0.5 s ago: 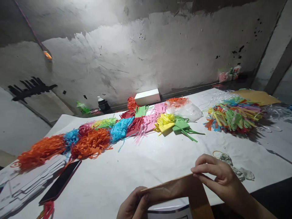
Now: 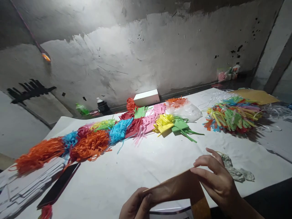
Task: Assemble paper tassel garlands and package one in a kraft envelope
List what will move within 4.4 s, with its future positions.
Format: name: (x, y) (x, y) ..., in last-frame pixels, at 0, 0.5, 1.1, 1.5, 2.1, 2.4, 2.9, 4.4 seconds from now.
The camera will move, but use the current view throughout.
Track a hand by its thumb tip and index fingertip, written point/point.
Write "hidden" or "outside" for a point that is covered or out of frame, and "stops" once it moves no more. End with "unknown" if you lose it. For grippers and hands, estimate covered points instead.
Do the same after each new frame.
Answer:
kraft paper envelope: (183, 187) (182, 182) (188, 174) stops
white pack with colorful printed picture: hidden (170, 207) outside outside outside outside outside outside
right hand: (202, 171)/(192, 172) (216, 167)/(217, 156) (195, 163)/(196, 162) outside (186, 211)/(175, 194) outside/(184, 205) outside outside

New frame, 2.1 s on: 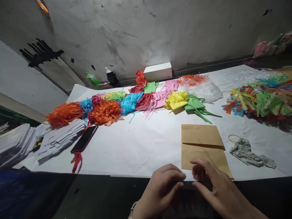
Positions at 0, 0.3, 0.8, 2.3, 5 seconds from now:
white pack with colorful printed picture: (188, 201) (188, 193) (170, 181) (183, 193) (123, 78)
crumpled grey rag: (250, 155) (250, 155) (250, 155) (250, 155) (229, 142)
left hand: (183, 183)/(188, 181) (177, 186)/(179, 174) (150, 148)/(144, 146) (168, 203)/(166, 200) unknown
right hand: (198, 179)/(190, 164) (199, 190)/(197, 174) (164, 215)/(154, 208) (189, 198)/(187, 189) (245, 144)/(236, 139)

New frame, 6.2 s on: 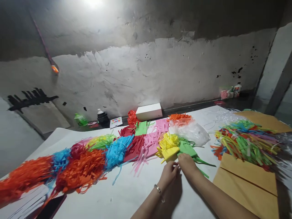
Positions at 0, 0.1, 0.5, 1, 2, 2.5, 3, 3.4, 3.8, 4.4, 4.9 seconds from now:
green fringed tissue sheet: hidden hidden hidden hidden (200, 150) (199, 150) (206, 150) (217, 149) (190, 179) (177, 200) outside
stack of green fringed tissue: (188, 150) (188, 150) (192, 148) (191, 148) (192, 146) (191, 144) (181, 130) (197, 149) stops
left hand: (177, 166)/(178, 164) (173, 161)/(173, 155) (177, 157)/(180, 157) (184, 155)/(186, 155) (199, 155)/(197, 155) (183, 139)/(185, 141) (173, 127)/(174, 130) (200, 154)/(197, 142) (185, 167)/(188, 170) (153, 175)/(161, 167) (167, 204)/outside
right hand: (178, 162)/(179, 161) (180, 161)/(180, 163) (190, 155)/(187, 156) (193, 152)/(193, 150) (202, 149)/(205, 148) unknown

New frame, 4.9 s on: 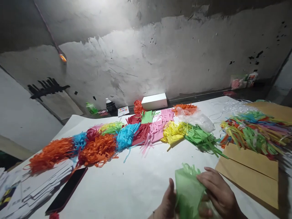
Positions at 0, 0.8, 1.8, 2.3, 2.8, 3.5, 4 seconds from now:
green fringed tissue sheet: (188, 192) (181, 206) (175, 194) (182, 205) (180, 207) (177, 200) (181, 210)
left hand: (170, 177)/(200, 191) outside/(174, 209) (167, 194)/(168, 189) (173, 209)/(177, 212) (171, 212)/(175, 214) (169, 200)/(169, 201) (171, 210)/(171, 217)
right hand: (208, 184)/(198, 177) outside/(186, 214) (188, 198)/(181, 200) (203, 203)/(194, 194) (195, 215)/(185, 212) (185, 204)/(181, 207) (194, 206)/(188, 208)

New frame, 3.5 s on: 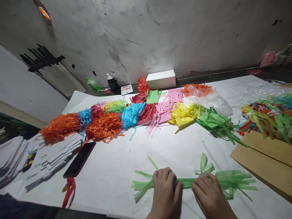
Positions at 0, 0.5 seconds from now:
green fringed tissue sheet: (187, 182) (191, 192)
left hand: (178, 181)/(178, 181) (180, 190)/(180, 197)
right hand: (196, 188)/(191, 190) (205, 191)/(198, 191)

